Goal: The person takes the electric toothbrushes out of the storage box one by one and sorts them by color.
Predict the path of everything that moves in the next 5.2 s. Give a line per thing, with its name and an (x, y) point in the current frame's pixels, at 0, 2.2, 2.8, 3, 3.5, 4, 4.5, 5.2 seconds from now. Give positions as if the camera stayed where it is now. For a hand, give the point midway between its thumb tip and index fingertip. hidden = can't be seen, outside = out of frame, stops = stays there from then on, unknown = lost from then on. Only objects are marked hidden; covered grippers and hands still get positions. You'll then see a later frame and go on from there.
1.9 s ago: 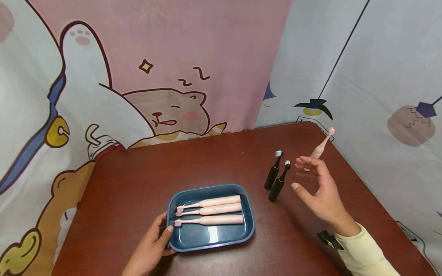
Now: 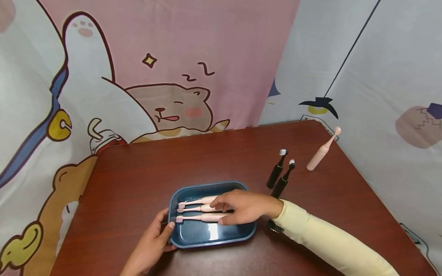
pink electric toothbrush: (210, 218) (216, 230) (214, 217) (217, 213) (229, 205) (253, 203) (289, 203) (328, 188)
right hand: (219, 215) (221, 234) (217, 220) (219, 215) (232, 209) (259, 209) (293, 207) (329, 192)

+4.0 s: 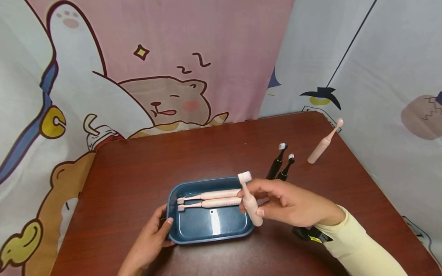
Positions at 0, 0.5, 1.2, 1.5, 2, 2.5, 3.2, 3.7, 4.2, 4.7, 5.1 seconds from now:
pink electric toothbrush: (250, 202) (286, 202) (328, 184) (332, 172) (331, 158) (334, 155) (332, 153) stops
right hand: (256, 207) (292, 205) (330, 188) (334, 174) (332, 160) (335, 156) (334, 155) (334, 155) (340, 153) (365, 156) (348, 160)

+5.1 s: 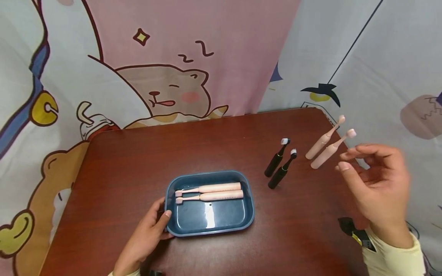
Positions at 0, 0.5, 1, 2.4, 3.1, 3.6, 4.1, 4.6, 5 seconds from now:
pink electric toothbrush: (211, 196) (211, 196) (211, 196) (210, 209) (209, 217) (208, 223) (209, 225) (209, 228) (206, 220)
right hand: (353, 157) (259, 175) (218, 187) (214, 208) (212, 219) (211, 220) (216, 228) (215, 229) (211, 222)

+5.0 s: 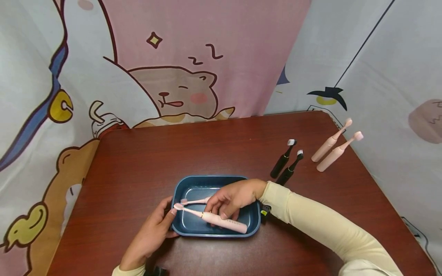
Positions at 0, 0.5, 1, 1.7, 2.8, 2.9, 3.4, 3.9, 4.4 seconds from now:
pink electric toothbrush: (212, 219) (211, 203) (226, 187) (275, 176) (354, 163) (354, 163) (354, 161) (350, 163) (350, 163)
right hand: (217, 220) (216, 204) (231, 191) (277, 183) (354, 169) (353, 169) (355, 164) (353, 165) (350, 166)

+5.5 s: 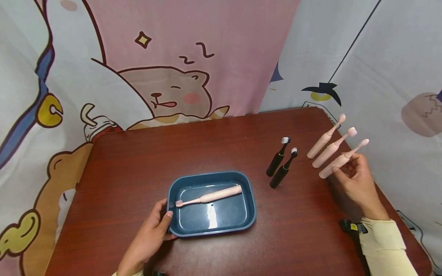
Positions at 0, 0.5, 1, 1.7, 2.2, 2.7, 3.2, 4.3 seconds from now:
right hand: (344, 162) (353, 160) (373, 163) (362, 160) (303, 161) (242, 175) (212, 188) (211, 198)

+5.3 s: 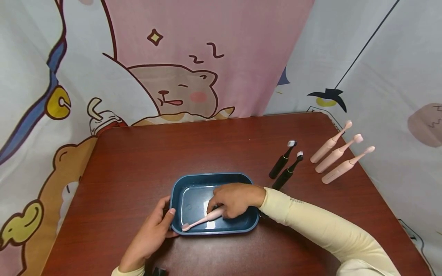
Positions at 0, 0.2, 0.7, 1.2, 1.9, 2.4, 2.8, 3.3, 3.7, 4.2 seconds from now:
pink electric toothbrush: (215, 214) (216, 217) (216, 220) (216, 223) (214, 223) (212, 211) (216, 203) (230, 197) (246, 195) (271, 194)
right hand: (222, 216) (223, 220) (223, 222) (223, 224) (221, 224) (218, 212) (222, 204) (237, 199) (254, 199) (280, 200)

